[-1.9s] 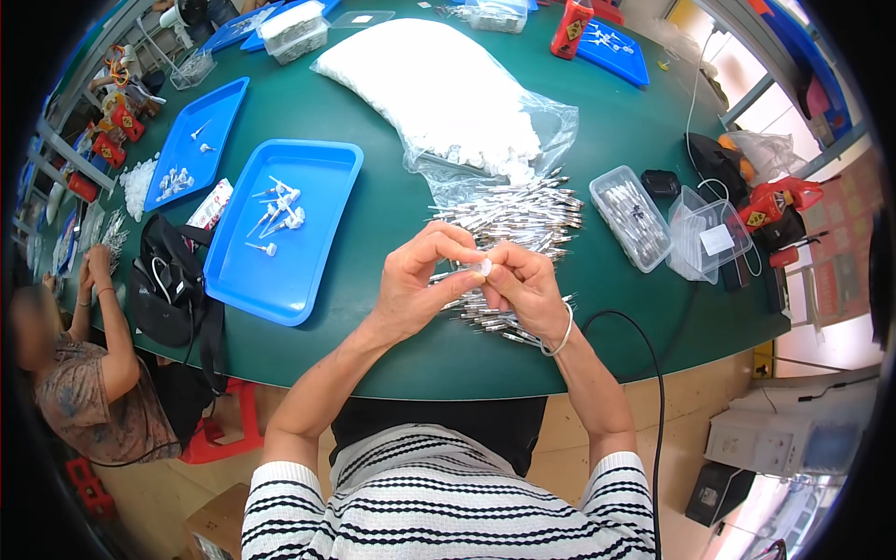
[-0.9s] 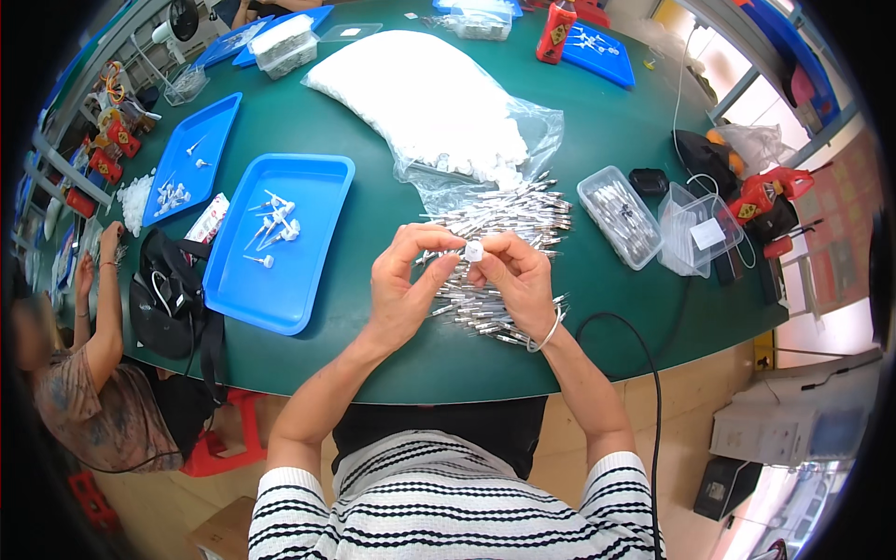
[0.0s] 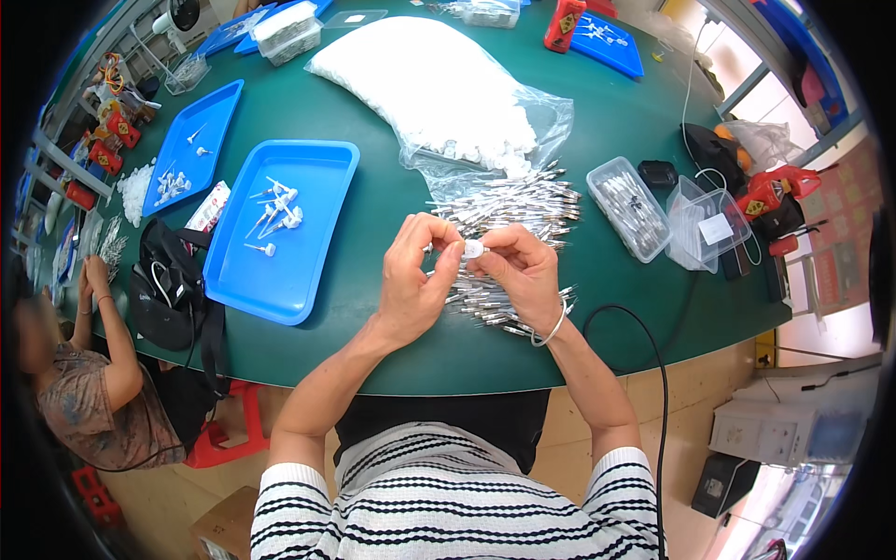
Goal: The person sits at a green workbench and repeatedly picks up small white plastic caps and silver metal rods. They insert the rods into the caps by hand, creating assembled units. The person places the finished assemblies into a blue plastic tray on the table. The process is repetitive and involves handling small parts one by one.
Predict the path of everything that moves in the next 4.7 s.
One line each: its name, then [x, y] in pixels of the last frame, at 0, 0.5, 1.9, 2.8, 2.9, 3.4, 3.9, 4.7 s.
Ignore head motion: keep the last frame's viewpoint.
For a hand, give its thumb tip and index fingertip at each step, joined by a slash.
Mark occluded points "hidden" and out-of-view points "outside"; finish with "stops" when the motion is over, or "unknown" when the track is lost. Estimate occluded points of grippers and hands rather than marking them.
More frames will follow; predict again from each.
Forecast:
white plastic cap: [473, 249] [479, 245] [476, 250] [472, 249] [459, 249] [374, 199] [309, 162] [309, 162]
silver metal rod: hidden hidden hidden hidden hidden hidden [557, 320] [553, 184]
left hand: [461, 246]/[453, 245] [464, 250]/[456, 246] [463, 242]/[465, 246] [455, 246]/[463, 245] [436, 242]/[444, 234] [298, 169]/[293, 160] [463, 175]/[463, 170] [457, 174]/[455, 162]
right hand: [481, 257]/[480, 245] [484, 255]/[484, 243] [477, 258]/[480, 246] [474, 262]/[475, 248] [474, 255]/[473, 230] [579, 284]/[577, 276] [581, 326]/[582, 323] [535, 195]/[530, 191]

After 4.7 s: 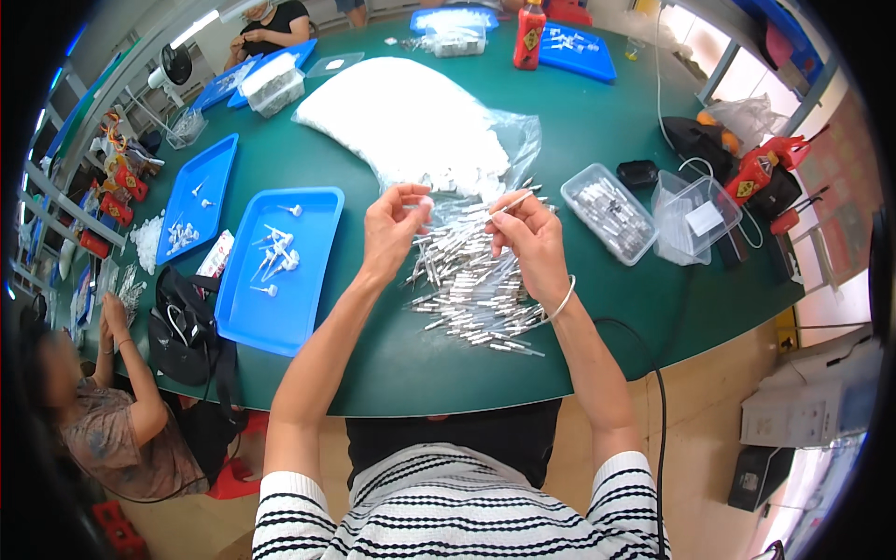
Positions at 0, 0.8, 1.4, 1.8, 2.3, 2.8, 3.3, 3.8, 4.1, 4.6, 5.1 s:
white plastic cap: [424, 204] [443, 248] [442, 249] [440, 247] [438, 250] [441, 252] [442, 254] stops
silver metal rod: [514, 202] [480, 236] [479, 241] [477, 242] [483, 242] [481, 245] [479, 247] stops
left hand: [430, 206]/[428, 194] [434, 252]/[441, 238] [432, 253]/[442, 237] [431, 250]/[442, 233] [426, 244]/[437, 236] [428, 246]/[441, 240] [429, 246]/[442, 241] [429, 247]/[444, 244] stops
right hand: [497, 216]/[493, 212] [473, 244]/[466, 237] [469, 252]/[464, 239] [465, 253]/[462, 241] [470, 252]/[471, 242] [468, 253]/[471, 246] stops

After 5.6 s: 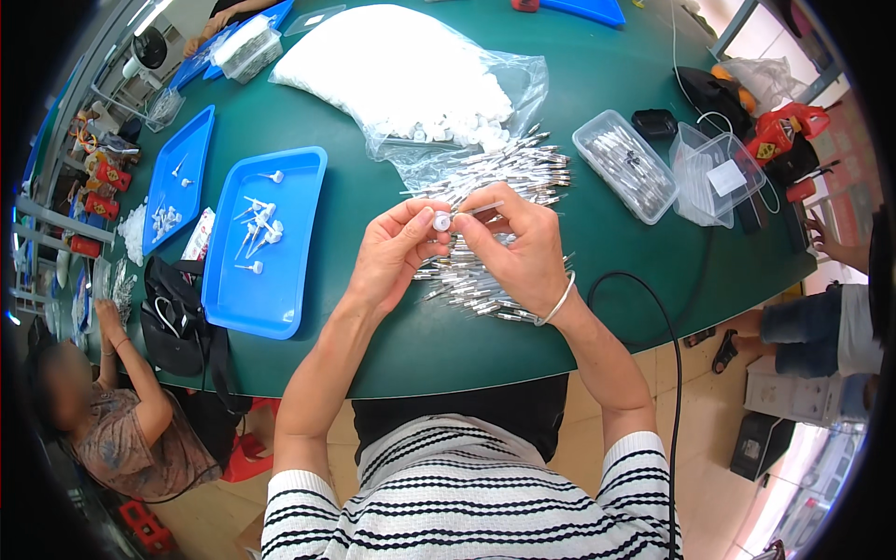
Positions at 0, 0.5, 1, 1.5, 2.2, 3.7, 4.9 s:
left hand: [426, 210]/[445, 208] [427, 211]/[445, 210] [427, 210]/[444, 210] [434, 215]/[449, 214] [426, 212]/[443, 211] [428, 212]/[443, 213] [415, 212]/[420, 201]

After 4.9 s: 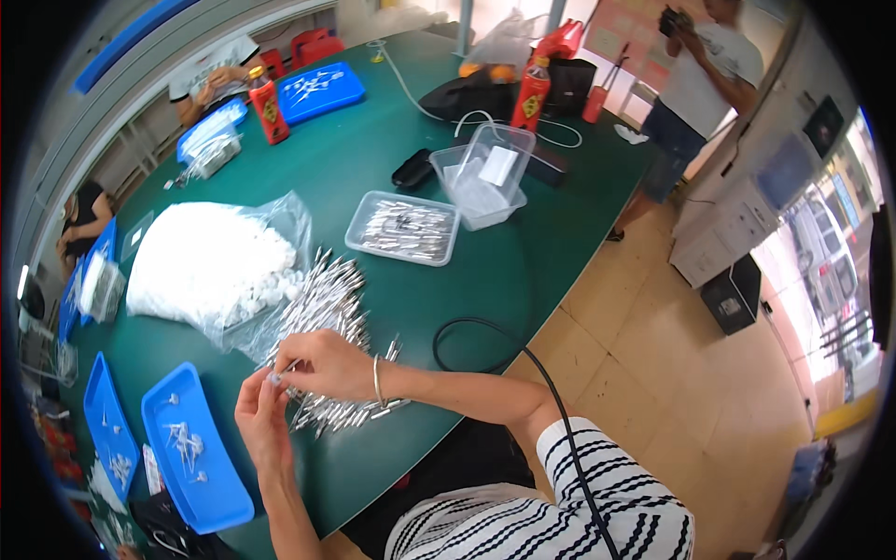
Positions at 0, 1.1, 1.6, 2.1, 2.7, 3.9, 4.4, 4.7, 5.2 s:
left hand: [265, 383]/[266, 371] [276, 387]/[272, 373] [274, 388]/[271, 373] [278, 392]/[265, 375] [286, 399]/[274, 387] [270, 393]/[265, 387] stops
right hand: [283, 379]/[285, 371] [290, 379]/[299, 377] [288, 382]/[301, 380] [288, 384]/[289, 381] [292, 387]/[291, 392] [288, 383]/[281, 374] stops

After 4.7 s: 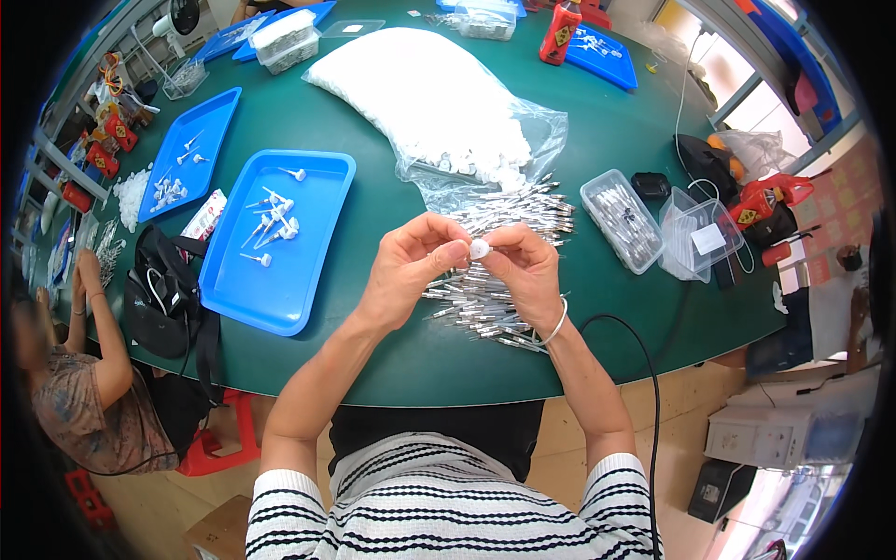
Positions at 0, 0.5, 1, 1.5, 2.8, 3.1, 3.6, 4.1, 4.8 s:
white plastic cap: [479, 249] [479, 250] [474, 255] [478, 248] hidden hidden [254, 242] stops
silver metal rod: hidden hidden hidden hidden [526, 348] [520, 344] [516, 348] [538, 303] [584, 191]
left hand: [461, 246]/[465, 242] [461, 245]/[461, 243] [461, 250]/[461, 252] [465, 248]/[459, 249] [258, 221]/[251, 222] [313, 237]/[313, 225] [491, 349]/[495, 342] [507, 312]/[502, 309] [503, 185]/[511, 178]
right hand: [482, 258]/[484, 244] [482, 261]/[485, 244] [479, 263]/[480, 251] [482, 260]/[486, 245] [560, 301]/[559, 294] [538, 353]/[541, 347] [531, 355]/[536, 348] [524, 321]/[525, 299] [568, 192]/[562, 185]

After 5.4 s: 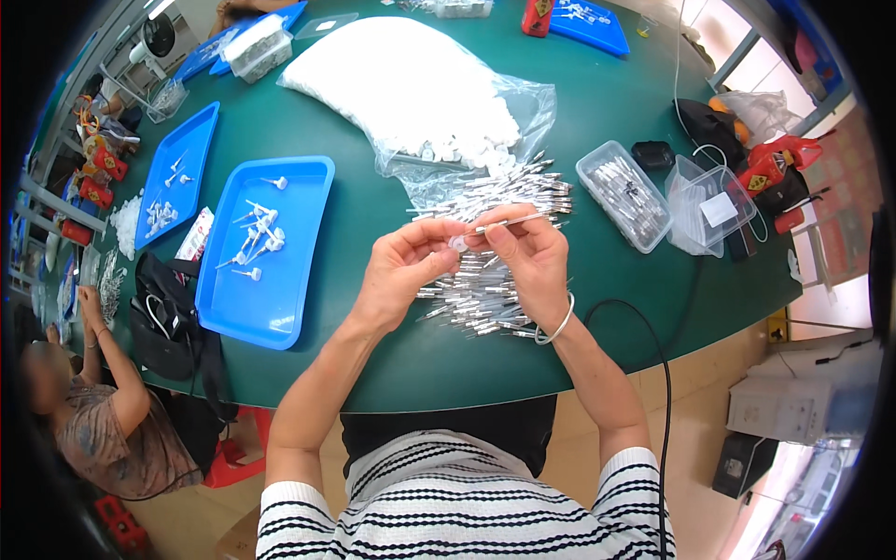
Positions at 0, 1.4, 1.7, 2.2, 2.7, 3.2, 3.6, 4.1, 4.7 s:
silver metal rod: [510, 221] [503, 232] [503, 233] [503, 234] [502, 238] [498, 244] stops
right hand: [492, 230]/[485, 221] [483, 240]/[482, 233] [482, 238]/[484, 233] [480, 241]/[482, 235] [478, 243]/[480, 237] stops

